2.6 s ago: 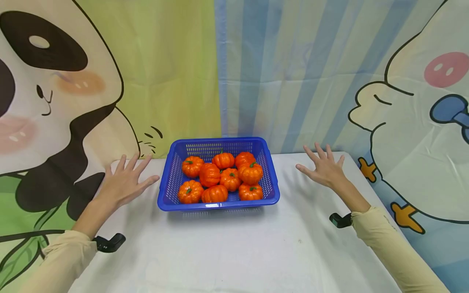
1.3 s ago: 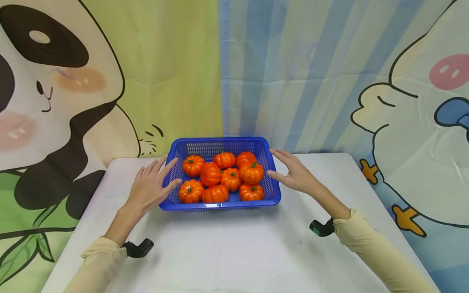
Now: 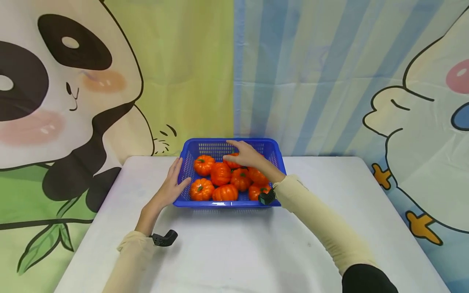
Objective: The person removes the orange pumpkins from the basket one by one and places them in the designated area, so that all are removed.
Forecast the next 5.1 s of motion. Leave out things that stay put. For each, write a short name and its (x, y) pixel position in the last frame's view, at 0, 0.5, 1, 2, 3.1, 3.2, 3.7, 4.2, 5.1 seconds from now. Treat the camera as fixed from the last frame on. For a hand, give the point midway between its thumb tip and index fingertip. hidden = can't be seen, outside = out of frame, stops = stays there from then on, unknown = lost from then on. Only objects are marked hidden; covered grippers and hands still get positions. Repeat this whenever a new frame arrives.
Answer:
small orange pumpkin: (232, 163) (233, 161) (234, 159) (244, 159) (283, 147) (287, 147) (298, 154) (297, 163) (297, 166)
right hand: (223, 150) (225, 156) (228, 158) (242, 154) (282, 148) (286, 147) (299, 155) (297, 163) (299, 159)

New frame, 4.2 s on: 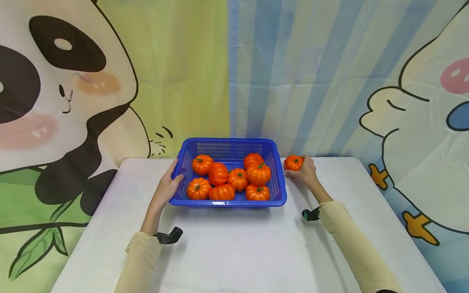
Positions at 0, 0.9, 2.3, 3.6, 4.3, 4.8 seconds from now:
small orange pumpkin: (218, 173) (218, 173) (218, 173) (217, 174) (260, 150) (309, 148)
right hand: (294, 164) (296, 160) (253, 188) (208, 173) (256, 147) (308, 143)

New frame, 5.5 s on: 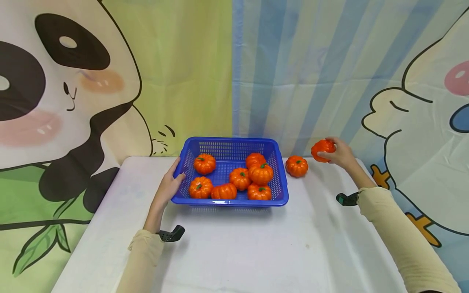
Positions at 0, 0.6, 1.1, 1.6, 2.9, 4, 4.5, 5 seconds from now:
small orange pumpkin: (323, 151) (327, 149) (326, 149) (326, 152) (325, 155) (324, 156) (325, 159) (323, 164)
right hand: (322, 146) (326, 147) (326, 147) (325, 148) (322, 151) (325, 157) (327, 158) (325, 165)

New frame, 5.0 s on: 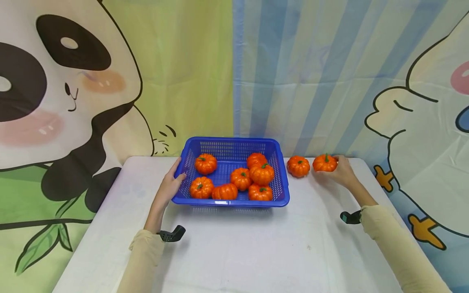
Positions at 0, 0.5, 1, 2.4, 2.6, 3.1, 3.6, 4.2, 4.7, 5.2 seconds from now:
small orange pumpkin: (225, 192) (225, 192) (225, 192) (225, 192) (225, 192) (223, 192) (239, 176) (333, 151) (354, 151) (357, 153)
right hand: (327, 165) (323, 169) (322, 160) (222, 187) (215, 191) (214, 192) (232, 172) (328, 144) (352, 142) (354, 143)

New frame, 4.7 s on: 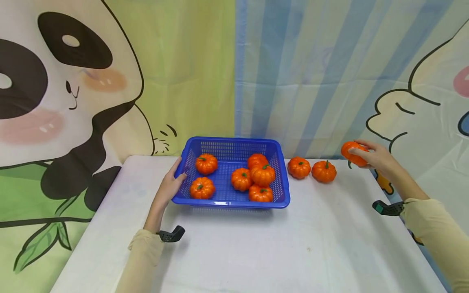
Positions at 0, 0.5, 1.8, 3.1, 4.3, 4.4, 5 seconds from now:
small orange pumpkin: (355, 153) (358, 154) (352, 157) (356, 159) (356, 164) (356, 165) (352, 169)
right hand: (353, 144) (355, 145) (354, 148) (362, 152) (361, 160) (360, 161) (358, 171)

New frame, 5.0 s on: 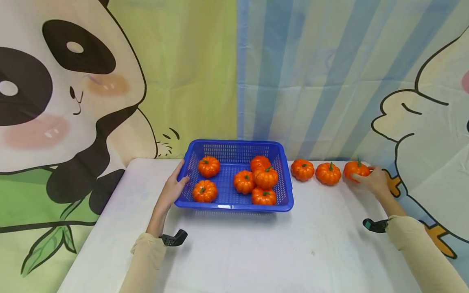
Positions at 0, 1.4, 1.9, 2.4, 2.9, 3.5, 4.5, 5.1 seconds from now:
small orange pumpkin: (260, 164) (260, 164) (260, 164) (260, 164) (260, 162) (257, 161) (296, 155) (315, 168)
right hand: (363, 173) (313, 156) (280, 159) (253, 155) (252, 160) (249, 159) (294, 150) (316, 162)

